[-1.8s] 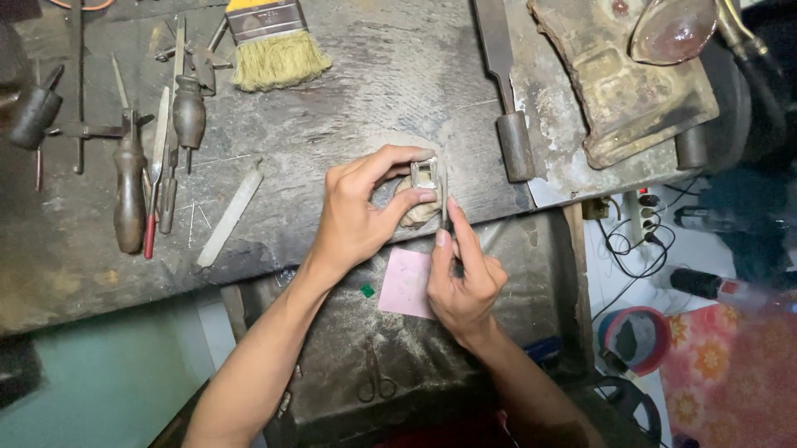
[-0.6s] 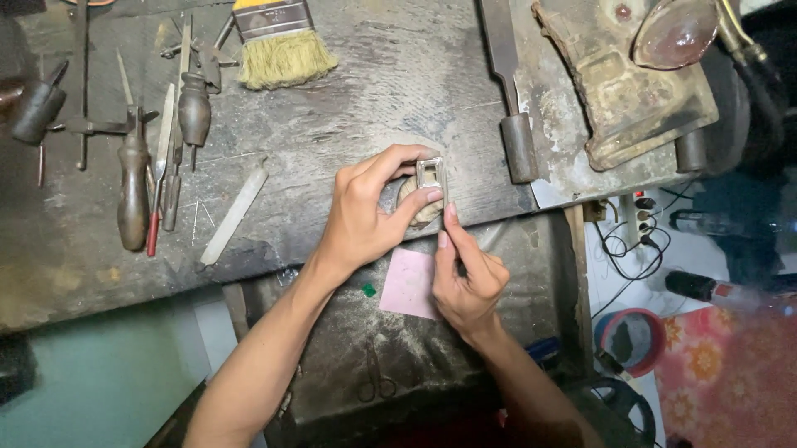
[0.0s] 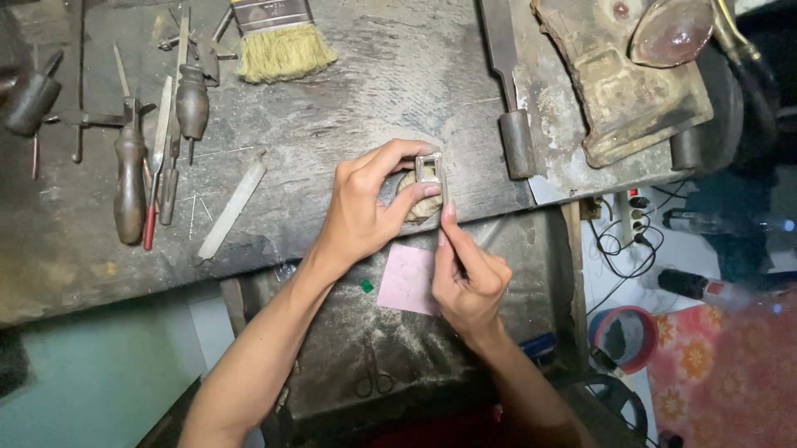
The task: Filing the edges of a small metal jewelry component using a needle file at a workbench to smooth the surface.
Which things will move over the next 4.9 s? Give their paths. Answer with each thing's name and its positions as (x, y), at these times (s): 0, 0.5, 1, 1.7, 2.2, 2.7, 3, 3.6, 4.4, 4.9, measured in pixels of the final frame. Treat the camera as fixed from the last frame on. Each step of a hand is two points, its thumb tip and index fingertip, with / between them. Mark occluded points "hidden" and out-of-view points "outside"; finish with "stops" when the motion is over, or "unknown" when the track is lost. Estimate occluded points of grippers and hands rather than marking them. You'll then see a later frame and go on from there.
thin steel needle file: (446, 199) (445, 189) (446, 206) (443, 194) (444, 206) (444, 187) (445, 186) (444, 181) (444, 191) (445, 190)
right hand: (447, 236)/(438, 218) (447, 225)/(438, 207) (452, 241)/(441, 224) (449, 232)/(439, 214) (446, 241)/(439, 224) (445, 226)/(436, 208) (445, 223)/(438, 203) (445, 218)/(436, 198) (447, 224)/(437, 205) (448, 223)/(438, 207)

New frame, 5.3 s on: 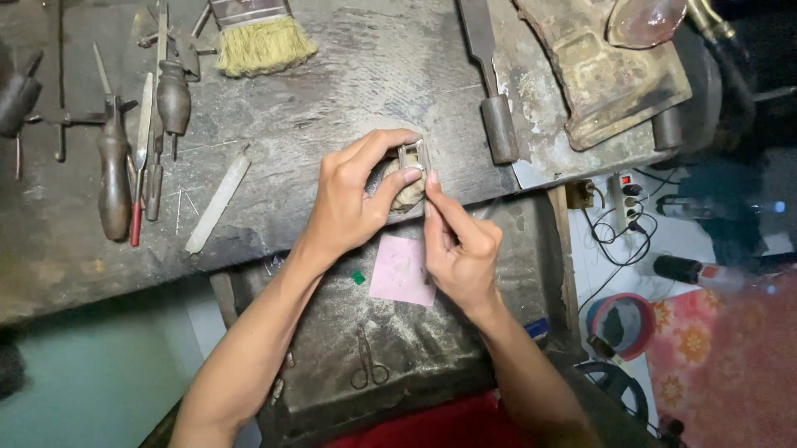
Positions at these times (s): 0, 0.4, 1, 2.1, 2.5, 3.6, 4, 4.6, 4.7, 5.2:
right hand: (432, 206)/(421, 192) (431, 199)/(420, 183) (429, 210)/(421, 197) (433, 227)/(426, 206) (434, 223)/(426, 204) (432, 206)/(424, 187) (431, 207)/(423, 186) (438, 217)/(428, 197) (440, 227)/(430, 207) (441, 217)/(429, 196)

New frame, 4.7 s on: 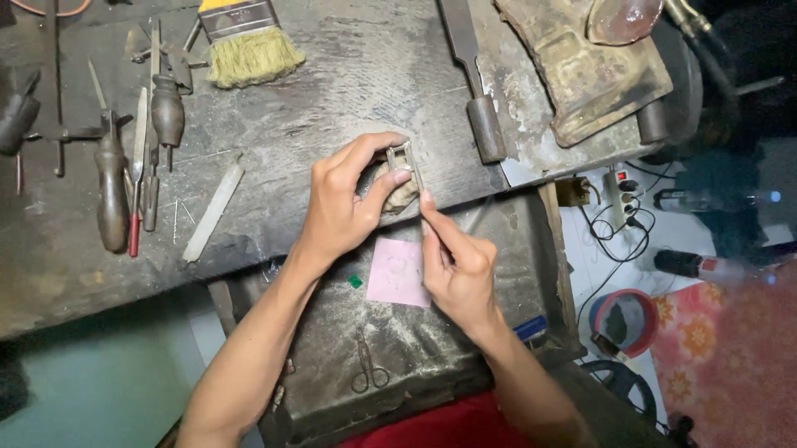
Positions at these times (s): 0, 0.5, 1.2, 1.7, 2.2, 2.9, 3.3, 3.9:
thin steel needle file: (420, 188) (418, 178) (421, 186) (421, 184) (420, 188) (415, 184) (415, 165) (417, 177)
right hand: (429, 228)/(418, 209) (429, 218)/(417, 198) (429, 224)/(418, 204) (431, 222)/(421, 203) (426, 222)/(421, 189) (416, 214)/(408, 193) stops

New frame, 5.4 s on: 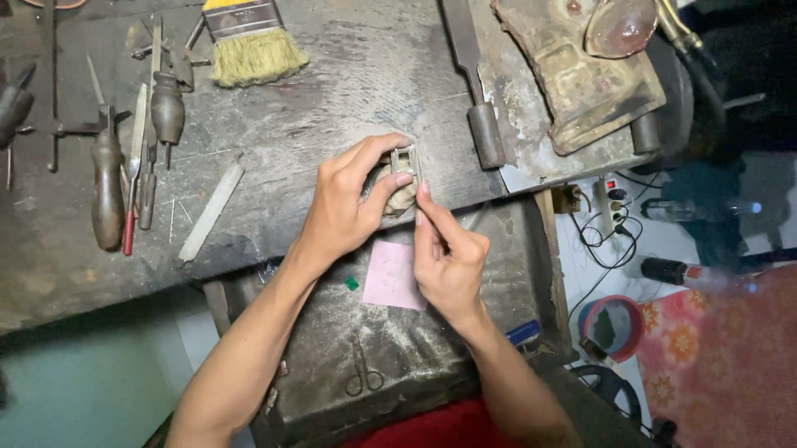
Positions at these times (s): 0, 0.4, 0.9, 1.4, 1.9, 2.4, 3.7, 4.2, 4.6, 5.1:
thin steel needle file: (420, 183) (419, 164) (420, 190) (424, 192) (424, 187) (426, 192) (420, 193) (421, 173) (421, 167) (418, 185)
right hand: (421, 213)/(411, 194) (422, 199)/(411, 179) (427, 224)/(415, 205) (431, 229)/(418, 211) (430, 224)/(416, 204) (433, 228)/(422, 208) (418, 227)/(415, 200) (420, 206)/(412, 185) (418, 206)/(413, 186) (420, 216)/(412, 196)

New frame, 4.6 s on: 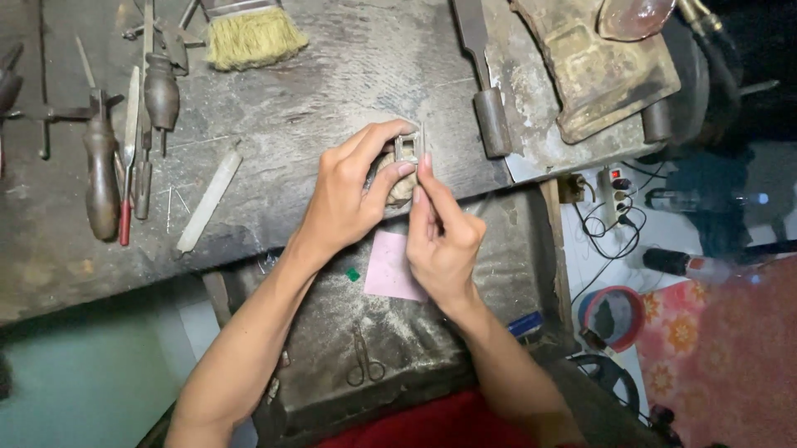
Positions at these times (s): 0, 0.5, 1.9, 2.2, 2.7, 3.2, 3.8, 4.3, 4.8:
thin steel needle file: (423, 158) (420, 176) (425, 184) (426, 184) (429, 179) (422, 188) (423, 190) (423, 181) (423, 172)
right hand: (420, 198)/(415, 177) (422, 208)/(414, 188) (433, 222)/(423, 202) (434, 221)/(422, 200) (442, 218)/(433, 196) (428, 225)/(419, 201) (425, 224)/(417, 200) (428, 220)/(418, 196) (427, 211)/(418, 187)

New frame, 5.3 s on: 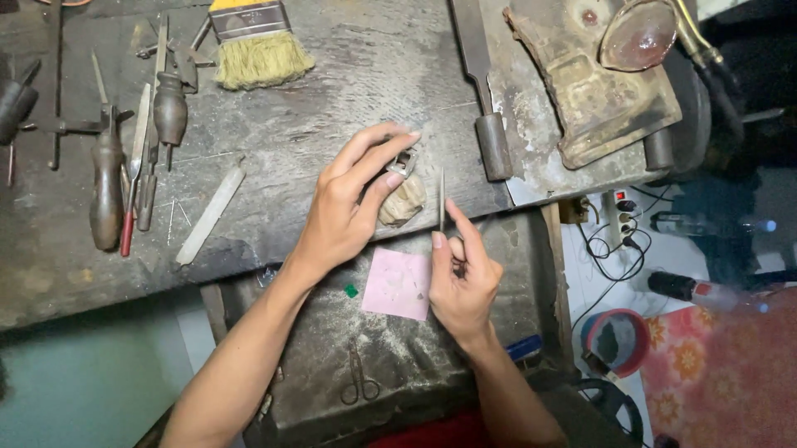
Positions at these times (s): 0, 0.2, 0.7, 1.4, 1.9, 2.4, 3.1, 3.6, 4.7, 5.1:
thin steel needle file: (441, 205) (433, 206) (432, 208) (426, 197) (419, 195) (419, 183) (420, 176) (419, 197) (419, 169) (419, 181)
left hand: (398, 170)/(416, 137) (403, 174)/(405, 129) (406, 182)/(412, 140) (410, 182)/(410, 150) stops
right hand: (442, 237)/(449, 205) (437, 239)/(441, 210) (440, 241)/(440, 211) (429, 234)/(428, 199) (419, 233)/(418, 201) (417, 221)/(411, 202) (417, 212)/(410, 192) (421, 229)/(410, 210) (424, 211)/(412, 188) (422, 218)/(411, 197)

